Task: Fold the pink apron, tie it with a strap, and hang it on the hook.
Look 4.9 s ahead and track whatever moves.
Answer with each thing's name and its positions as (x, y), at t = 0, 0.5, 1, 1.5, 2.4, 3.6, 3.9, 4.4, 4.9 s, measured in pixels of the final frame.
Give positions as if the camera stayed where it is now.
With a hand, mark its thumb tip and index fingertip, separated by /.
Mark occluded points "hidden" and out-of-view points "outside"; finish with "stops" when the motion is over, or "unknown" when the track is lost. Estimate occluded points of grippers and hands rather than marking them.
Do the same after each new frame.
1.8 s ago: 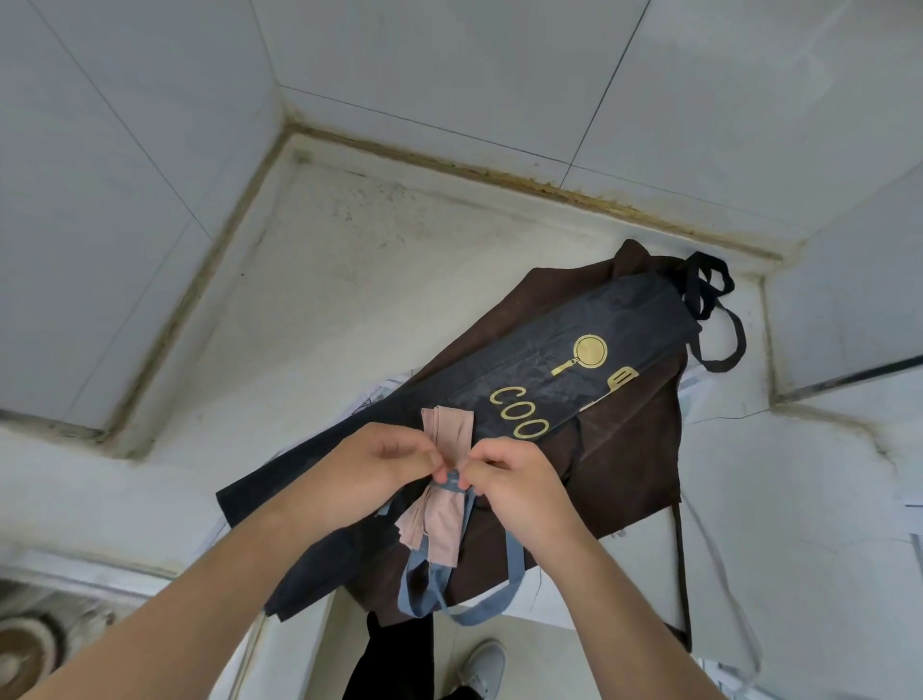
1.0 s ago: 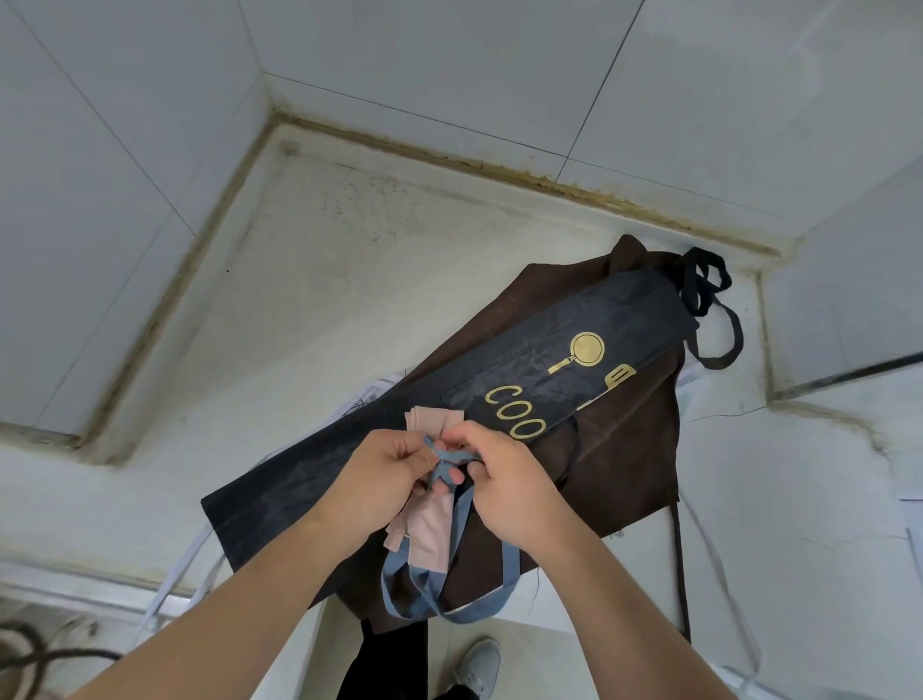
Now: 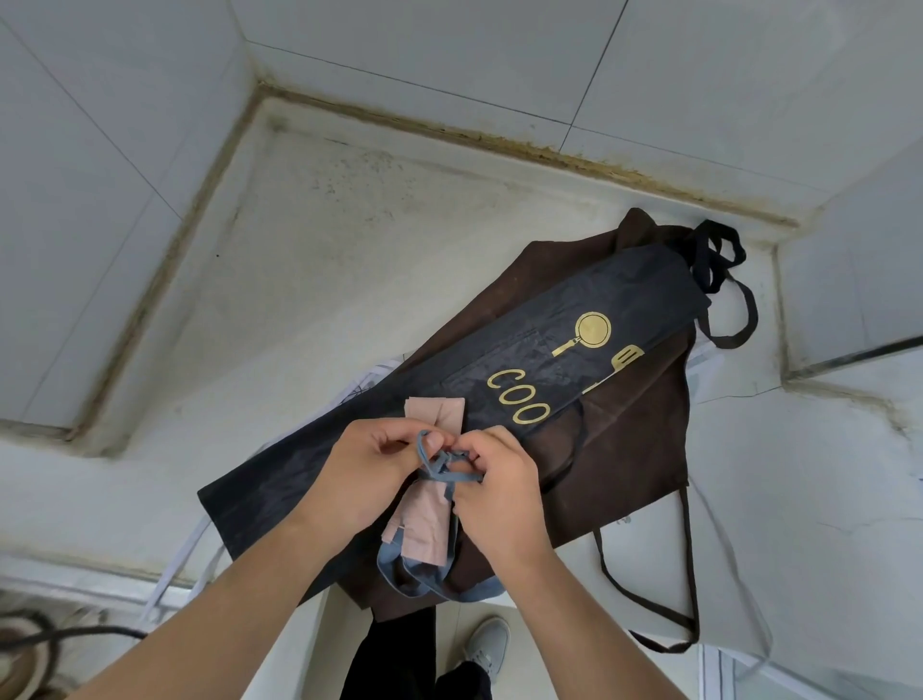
pink apron with blue straps: (430, 486) (438, 479) (453, 469) (463, 482) (453, 493) (449, 513) (450, 517) (450, 513) (454, 501)
left hand: (439, 436)/(453, 438) (421, 430)/(442, 442) (382, 441)/(397, 464) (444, 481)/(460, 438) (445, 442)/(462, 462) (453, 456)/(456, 491) (454, 461)/(461, 492) (461, 466)/(461, 449) (453, 479)/(461, 455)
right hand: (463, 479)/(450, 460) (479, 438)/(471, 453) (531, 442)/(528, 450) (492, 481)/(485, 477) (479, 476)/(475, 491) (478, 472)/(469, 481) (479, 474)/(475, 486) (454, 490)/(452, 467) (470, 472)/(458, 471)

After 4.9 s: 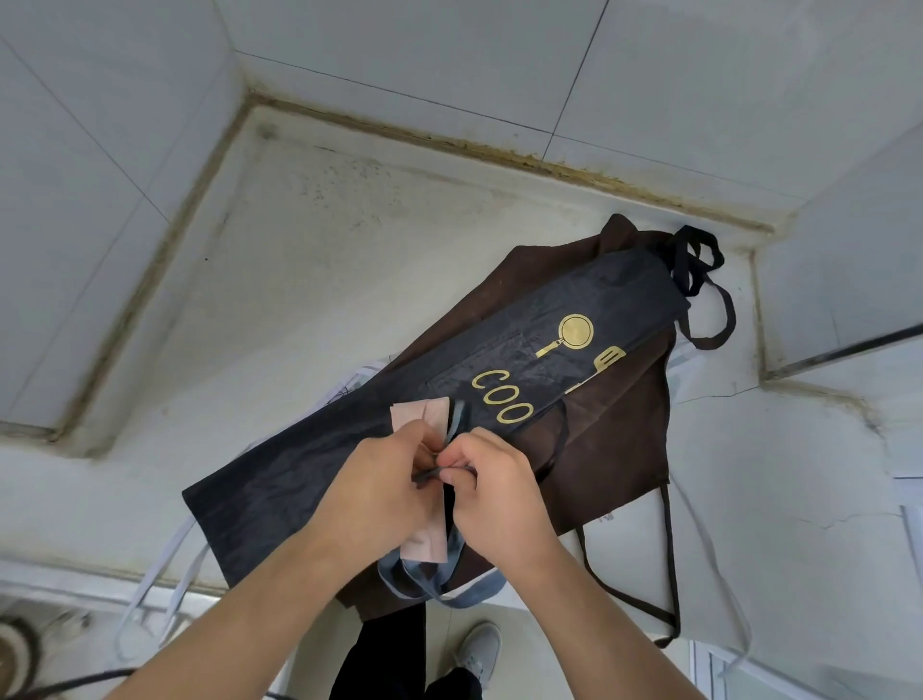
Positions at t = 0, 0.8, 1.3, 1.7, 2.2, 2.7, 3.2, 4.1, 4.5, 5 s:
pink apron with blue straps: (437, 498) (436, 493) (435, 496) (432, 489) (434, 494) (431, 495) (440, 496) (432, 483) (392, 432) outside
left hand: (436, 477)/(444, 453) (432, 483)/(446, 468) (417, 483)/(437, 465) (421, 475)/(436, 467) (437, 472)/(444, 471) (418, 461)/(439, 440) (425, 475)/(421, 485) (452, 489)/(439, 492) (412, 431)/(417, 434) outside
right hand: (453, 470)/(441, 469) (455, 478)/(444, 478) (460, 483)/(442, 478) (462, 475)/(447, 472) (457, 471)/(445, 471) (450, 470)/(436, 476) (452, 469)/(441, 478) (466, 477)/(447, 491) (439, 521)/(408, 425) unknown

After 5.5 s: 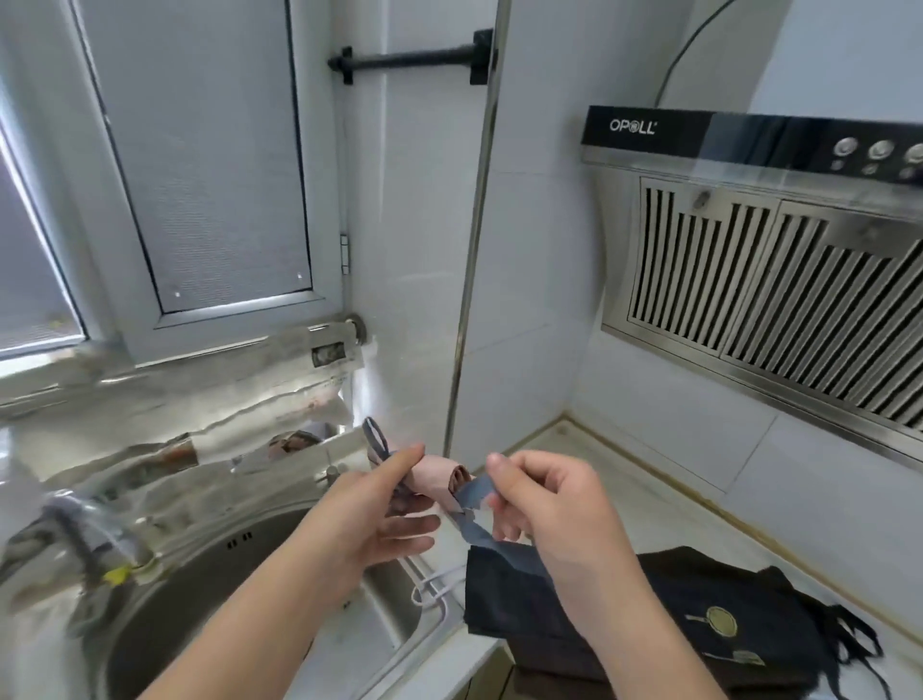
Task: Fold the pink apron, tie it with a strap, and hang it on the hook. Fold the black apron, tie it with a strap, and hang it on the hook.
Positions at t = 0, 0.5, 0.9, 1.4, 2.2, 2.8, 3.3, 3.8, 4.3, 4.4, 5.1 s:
pink apron with blue straps: (434, 479) outside outside hidden outside hidden hidden hidden hidden hidden hidden
black apron with gold print: (671, 613) (671, 613) (671, 613) (671, 613) (671, 613) (671, 613) (671, 613) (629, 608) (712, 573) (717, 558) (750, 486)
left hand: (428, 443)/(432, 485) outside outside unknown
right hand: (492, 457)/(494, 511) outside outside outside outside (14, 605)/outside (593, 698)/(578, 690) (696, 630)/(708, 650) (713, 516)/(715, 528) (725, 509)/(734, 495) (851, 440)/(839, 434)

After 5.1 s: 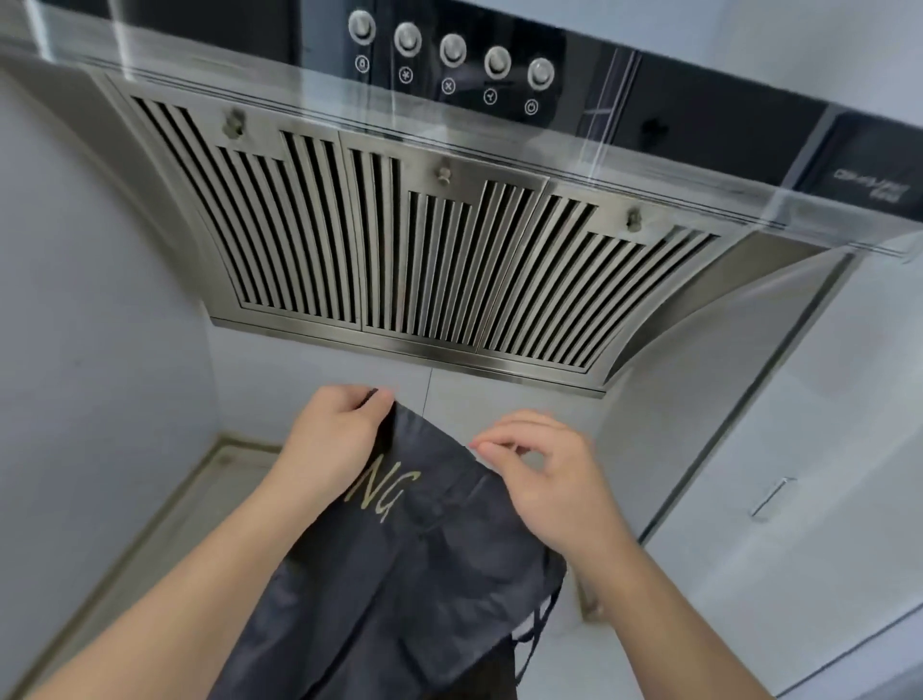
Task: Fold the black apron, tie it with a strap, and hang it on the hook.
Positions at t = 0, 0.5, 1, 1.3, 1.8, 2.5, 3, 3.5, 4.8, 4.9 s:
black apron with gold print: (404, 556) (447, 554) (500, 575) (475, 585) (454, 554) (469, 570) (463, 541) (508, 511) (444, 666) (453, 634)
left hand: (388, 385)/(373, 435) (432, 389)/(418, 383) (489, 418)/(496, 418) (476, 438)/(489, 442) (428, 381)/(400, 421) (479, 404)/(479, 398) (404, 391)/(418, 405) (373, 304)/(394, 327) (340, 494)/(296, 511) (342, 450)/(294, 476)
right hand: (483, 445)/(471, 447) (483, 422)/(490, 435) (499, 396)/(500, 423) (512, 459)/(528, 466) (516, 495)/(498, 444) (515, 369)/(497, 377) (557, 433)/(570, 439) (664, 349)/(634, 337) (587, 544)/(605, 554) (582, 491)/(599, 508)

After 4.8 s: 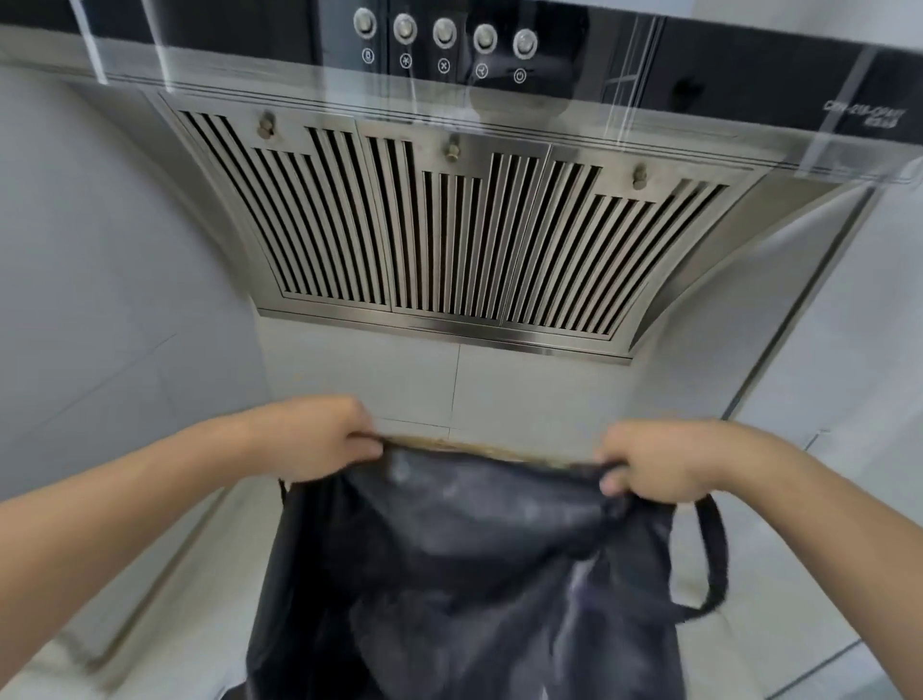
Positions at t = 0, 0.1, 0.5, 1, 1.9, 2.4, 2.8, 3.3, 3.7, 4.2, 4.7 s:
black apron with gold print: (476, 592) (483, 565) (470, 504) (451, 574) (456, 536) (459, 537) (457, 534) (455, 537) (456, 539) (455, 542) (464, 499)
left hand: (377, 444)/(340, 459) (377, 407)/(337, 429) (365, 333)/(356, 360) (360, 469)/(334, 477) (359, 394)/(328, 423) (361, 397)/(327, 425) (361, 398)/(331, 427) (360, 400)/(326, 429) (359, 401)/(329, 430) (358, 403)/(331, 434) (372, 386)/(362, 400)
right hand: (604, 484)/(619, 491) (598, 437)/(613, 451) (608, 347)/(595, 363) (594, 486)/(592, 496) (597, 415)/(623, 435) (597, 417)/(623, 435) (593, 417)/(618, 438) (590, 421)/(617, 440) (591, 423)/(615, 444) (589, 424)/(613, 445) (602, 403)/(593, 411)

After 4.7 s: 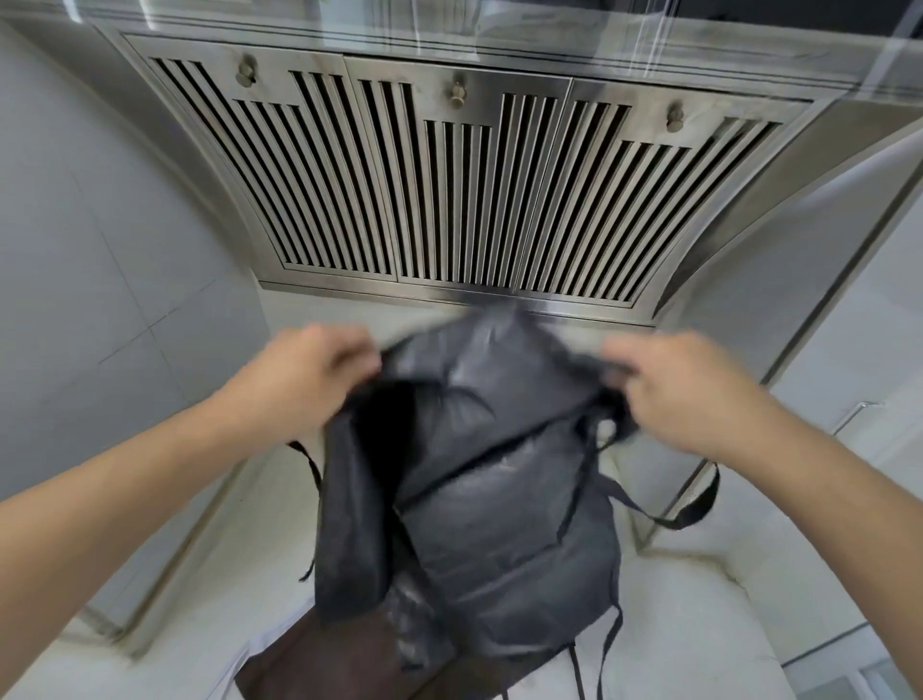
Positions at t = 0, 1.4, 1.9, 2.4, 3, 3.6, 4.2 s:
black apron with gold print: (476, 483) (576, 482) (487, 581) (450, 573) (483, 347) (445, 602) (431, 602)
left hand: (374, 363)/(364, 378) (297, 295)/(310, 318) (467, 533)/(466, 441) (402, 462)/(399, 474) (286, 185)/(302, 198) (327, 661)/(288, 672) (348, 581)/(335, 603)
right hand: (628, 378)/(617, 387) (630, 376)/(665, 397) (504, 471)/(496, 475) (630, 497)/(634, 504) (830, 287)/(774, 258) outside (619, 654)/(606, 658)

